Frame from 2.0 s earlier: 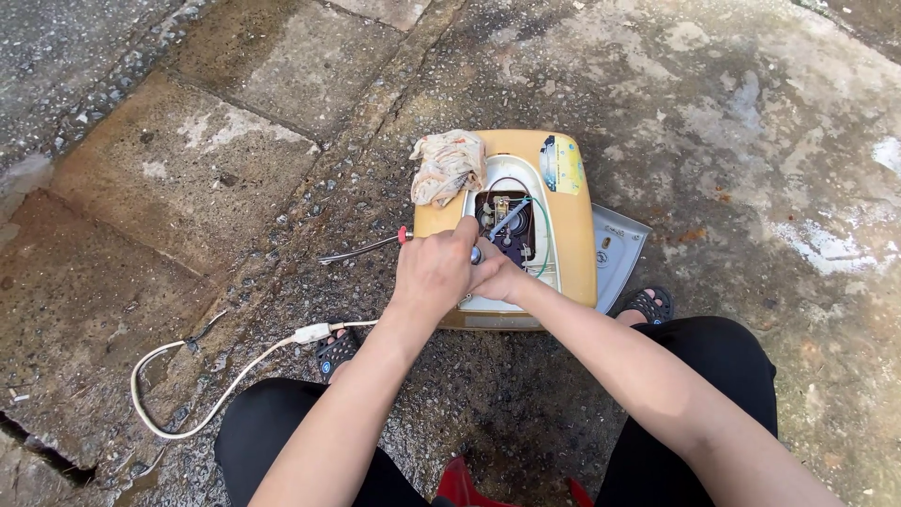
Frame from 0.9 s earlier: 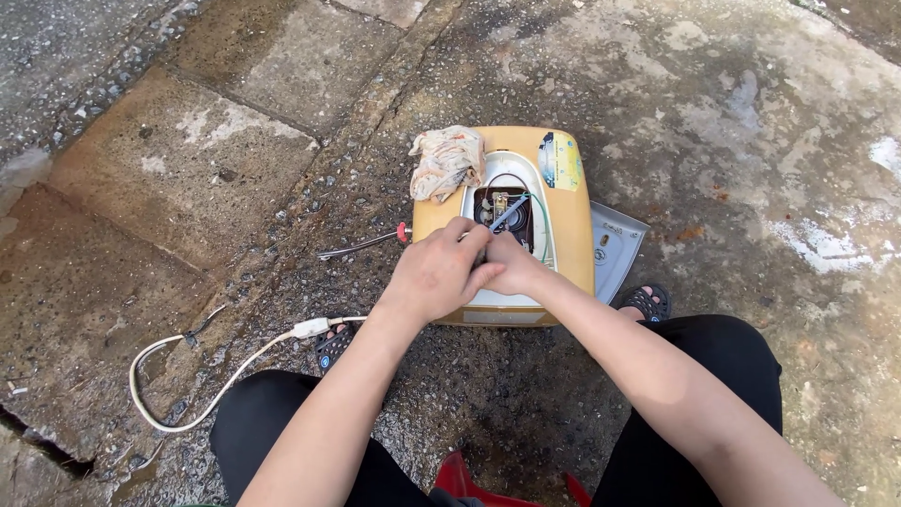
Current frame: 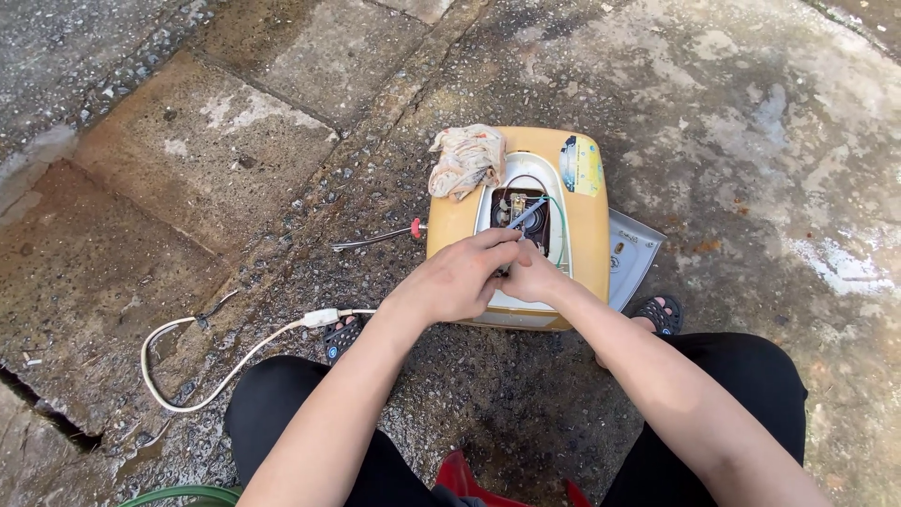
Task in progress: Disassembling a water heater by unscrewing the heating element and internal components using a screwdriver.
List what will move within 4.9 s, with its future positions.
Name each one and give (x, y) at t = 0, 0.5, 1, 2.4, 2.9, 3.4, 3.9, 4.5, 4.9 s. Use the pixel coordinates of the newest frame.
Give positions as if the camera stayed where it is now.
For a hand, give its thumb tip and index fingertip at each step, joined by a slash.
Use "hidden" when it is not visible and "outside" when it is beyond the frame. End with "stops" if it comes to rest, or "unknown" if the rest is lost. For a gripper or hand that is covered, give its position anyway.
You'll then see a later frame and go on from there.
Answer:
screwdriver with grey and blue handle and metal cap: (503, 268) (491, 250) (500, 257) (503, 248) (501, 243) (497, 247) (503, 255) (495, 244) (498, 268)
left hand: (499, 280)/(520, 263) (505, 257)/(486, 243) (498, 261)/(507, 250) (517, 263)/(515, 217) (512, 258)/(507, 228) (512, 259)/(507, 242) (515, 262)/(525, 252) (511, 257)/(497, 233) (503, 281)/(527, 267)
right hand: (487, 276)/(498, 272) (472, 280)/(486, 264) (486, 278)/(489, 272) (497, 266)/(511, 256) (493, 268)/(499, 243) (498, 272)/(511, 249) (497, 272)/(509, 246) (491, 265)/(493, 244) (502, 281)/(524, 264)

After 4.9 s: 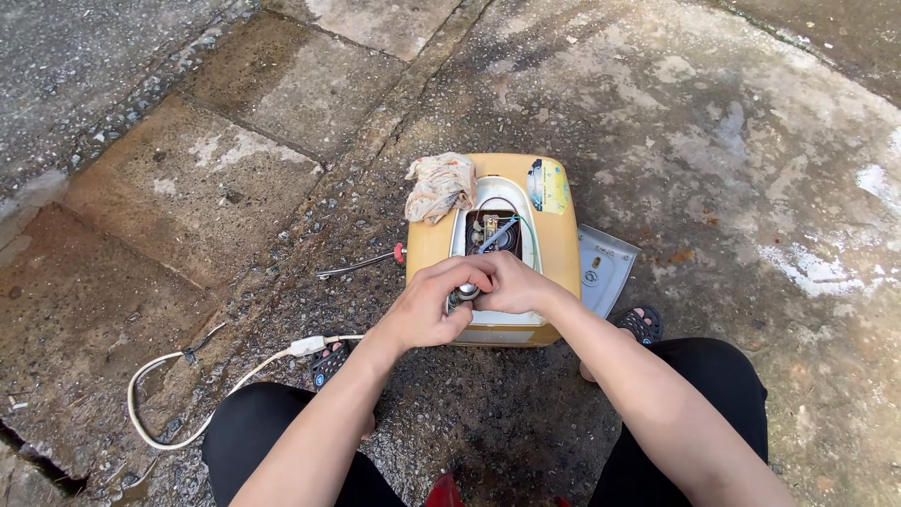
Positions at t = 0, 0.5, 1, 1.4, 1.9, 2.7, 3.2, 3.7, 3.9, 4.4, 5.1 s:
screwdriver with grey and blue handle and metal cap: (466, 292) (466, 278) (472, 266) (461, 263) (458, 263) (465, 261) (456, 258) (455, 252) (452, 253) (451, 268) (460, 285)
left hand: (470, 303)/(491, 289) (474, 295)/(473, 265) (479, 279)/(482, 259) (476, 273)/(472, 252) (473, 277)/(463, 250) (477, 277)/(466, 249) (469, 271)/(464, 253) (457, 265)/(460, 248) (466, 265)/(452, 246) (477, 255)/(434, 262) (456, 287)/(446, 274)
right hand: (472, 304)/(491, 286) (455, 298)/(465, 270) (464, 290)/(461, 270) (465, 284)/(470, 267) (457, 291)/(463, 264) (454, 292)/(470, 271) (453, 292)/(457, 266) (455, 290)/(452, 253) (453, 292)/(459, 257) (451, 308)/(454, 281) (453, 309)/(452, 293)

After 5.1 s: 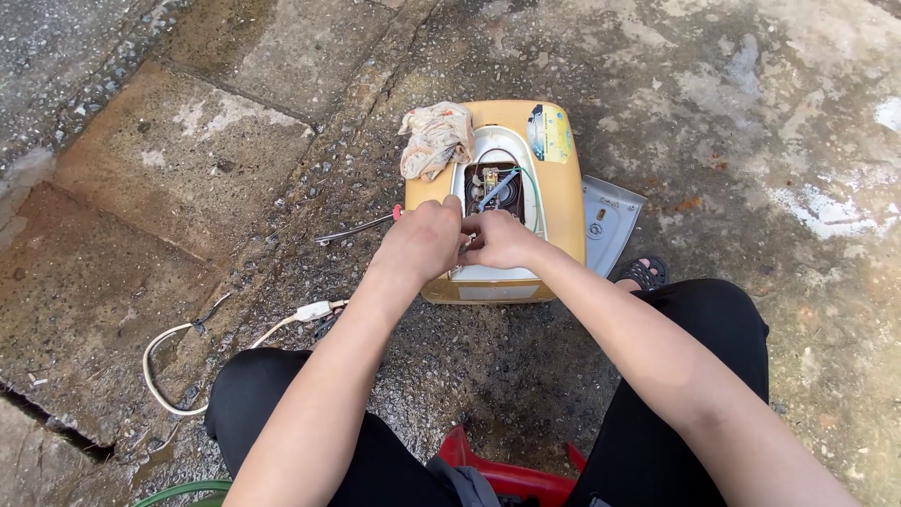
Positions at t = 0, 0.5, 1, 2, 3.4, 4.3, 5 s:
screwdriver with grey and blue handle and metal cap: (463, 237) (471, 227) (469, 221) (473, 221) hidden (466, 226) (469, 226)
left hand: (459, 238)/(448, 225) (476, 224)/(447, 231) (486, 232)/(454, 222) (482, 230)/(469, 224) (482, 233)/(489, 231) (476, 244)/(470, 230) (478, 238)/(477, 231)
right hand: (457, 262)/(456, 246) (474, 266)/(482, 253) (479, 265)/(485, 256) (474, 265)/(485, 267) (476, 263)/(479, 264) (469, 260)/(480, 265) (469, 263)/(481, 262)

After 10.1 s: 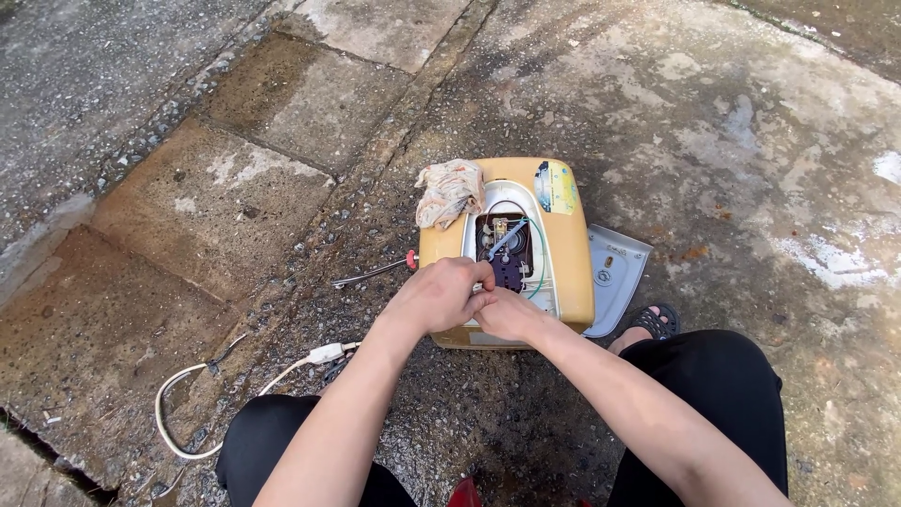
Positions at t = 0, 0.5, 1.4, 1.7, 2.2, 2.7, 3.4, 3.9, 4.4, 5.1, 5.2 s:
left hand: (491, 298)/(483, 295) (491, 298)/(481, 295) (488, 301)/(479, 300) (490, 311)/(484, 308) (485, 308)/(482, 304) (463, 306)/(468, 291) (482, 289)/(472, 275) (496, 272)/(469, 279) stops
right hand: (474, 310)/(486, 320) (476, 311)/(486, 322) (477, 310)/(485, 323) (474, 308)/(481, 319) (474, 309)/(481, 320) (465, 307)/(473, 316) (462, 311)/(466, 315) (472, 313)/(478, 313) stops

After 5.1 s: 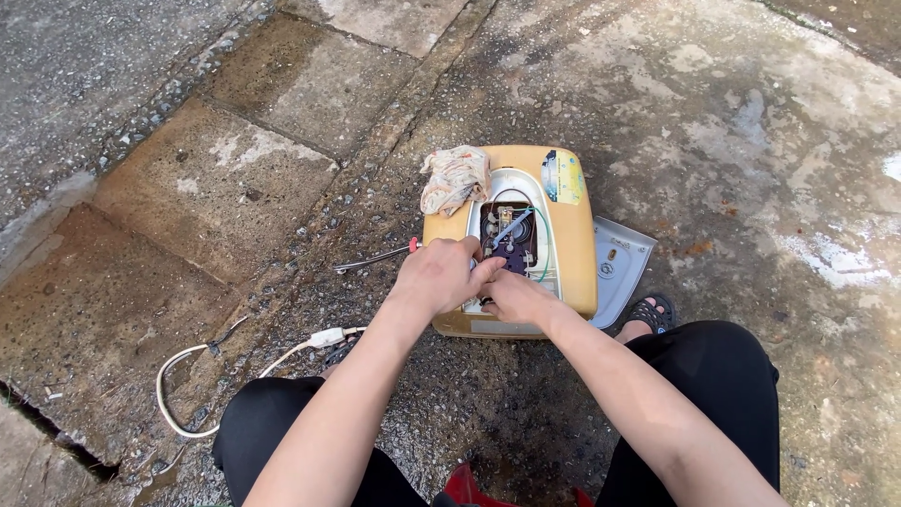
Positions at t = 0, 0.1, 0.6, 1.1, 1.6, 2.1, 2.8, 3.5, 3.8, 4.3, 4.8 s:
screwdriver with grey and blue handle and metal cap: (473, 263) (474, 264) (473, 265) (473, 265) (473, 266) (473, 264) (475, 262) (469, 267) (472, 265) (496, 258) (454, 211)
left hand: (499, 258)/(474, 267) (500, 259)/(475, 267) (498, 260)/(475, 267) (499, 261)/(475, 269) (498, 263)/(475, 269) (498, 261)/(474, 268) (504, 256)/(481, 263) (481, 293)/(472, 268) (494, 283)/(479, 265) (502, 282)/(491, 286) (481, 240)/(478, 260)
right hand: (483, 310)/(485, 304) (484, 312)/(487, 305) (485, 308)/(490, 305) (497, 307)/(491, 307) (499, 320)/(494, 312) (634, 248)/(642, 238) (643, 275)/(652, 271) (538, 297)/(528, 278) (526, 300)/(520, 279) (523, 314)/(524, 298) (510, 300)/(516, 296)

